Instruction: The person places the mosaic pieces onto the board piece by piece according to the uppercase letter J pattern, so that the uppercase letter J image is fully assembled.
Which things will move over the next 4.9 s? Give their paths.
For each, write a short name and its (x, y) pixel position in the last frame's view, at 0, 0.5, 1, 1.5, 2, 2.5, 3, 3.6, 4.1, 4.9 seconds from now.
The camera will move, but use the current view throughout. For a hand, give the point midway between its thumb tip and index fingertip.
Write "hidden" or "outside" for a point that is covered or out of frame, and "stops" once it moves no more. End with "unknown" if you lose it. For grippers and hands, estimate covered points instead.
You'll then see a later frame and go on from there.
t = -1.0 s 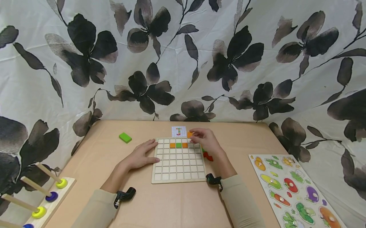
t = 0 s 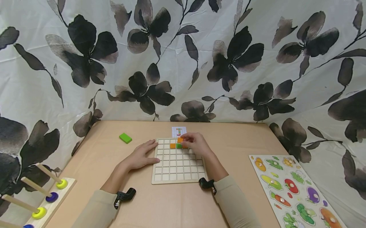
orange square mosaic tile: (180, 141) (179, 146) (179, 148) (179, 149) stops
right hand: (179, 142) (178, 147) (178, 149) (178, 150) (178, 152) (178, 152) (178, 153) (179, 149) (185, 142) (196, 137)

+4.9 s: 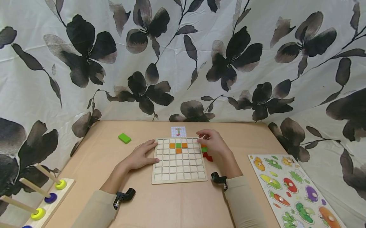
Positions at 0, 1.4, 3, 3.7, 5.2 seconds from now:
right hand: (196, 137) (202, 147) (205, 151) (205, 150) (205, 146)

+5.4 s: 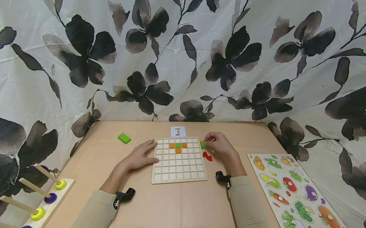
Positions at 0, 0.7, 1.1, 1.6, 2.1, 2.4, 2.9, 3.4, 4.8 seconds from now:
green square mosaic tile: (203, 144) (198, 141) (194, 140) (191, 139) (187, 142) (183, 144) (179, 150) (178, 155) (179, 156)
right hand: (204, 143) (198, 141) (194, 140) (191, 140) (187, 143) (184, 146) (180, 151) (177, 157) (178, 157)

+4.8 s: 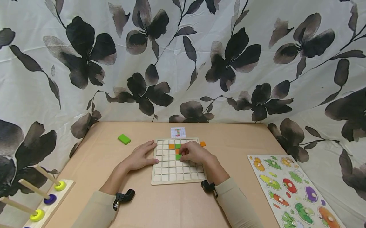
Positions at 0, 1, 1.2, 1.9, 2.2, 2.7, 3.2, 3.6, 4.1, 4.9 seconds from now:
right hand: (178, 158) (187, 142) (189, 140) (197, 139) (200, 141) (201, 143) (202, 144) (202, 145) (202, 144) (201, 141)

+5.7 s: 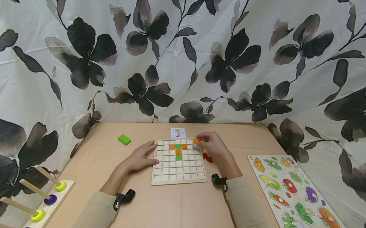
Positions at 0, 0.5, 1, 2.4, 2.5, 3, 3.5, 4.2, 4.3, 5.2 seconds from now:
orange square mosaic tile: (196, 141) (191, 143) (185, 149) (179, 162) stops
right hand: (195, 141) (191, 144) (184, 151) (178, 165) (178, 165) (178, 166) (178, 165) (178, 166) (179, 166) (184, 150)

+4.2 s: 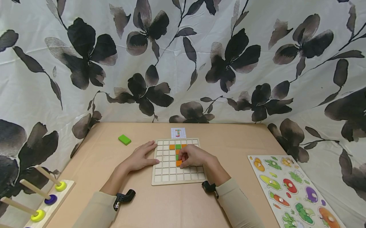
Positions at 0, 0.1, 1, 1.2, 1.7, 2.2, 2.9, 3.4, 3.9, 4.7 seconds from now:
right hand: (178, 166) (179, 166) (184, 150) (187, 147) (194, 146) (201, 149) (204, 157) stops

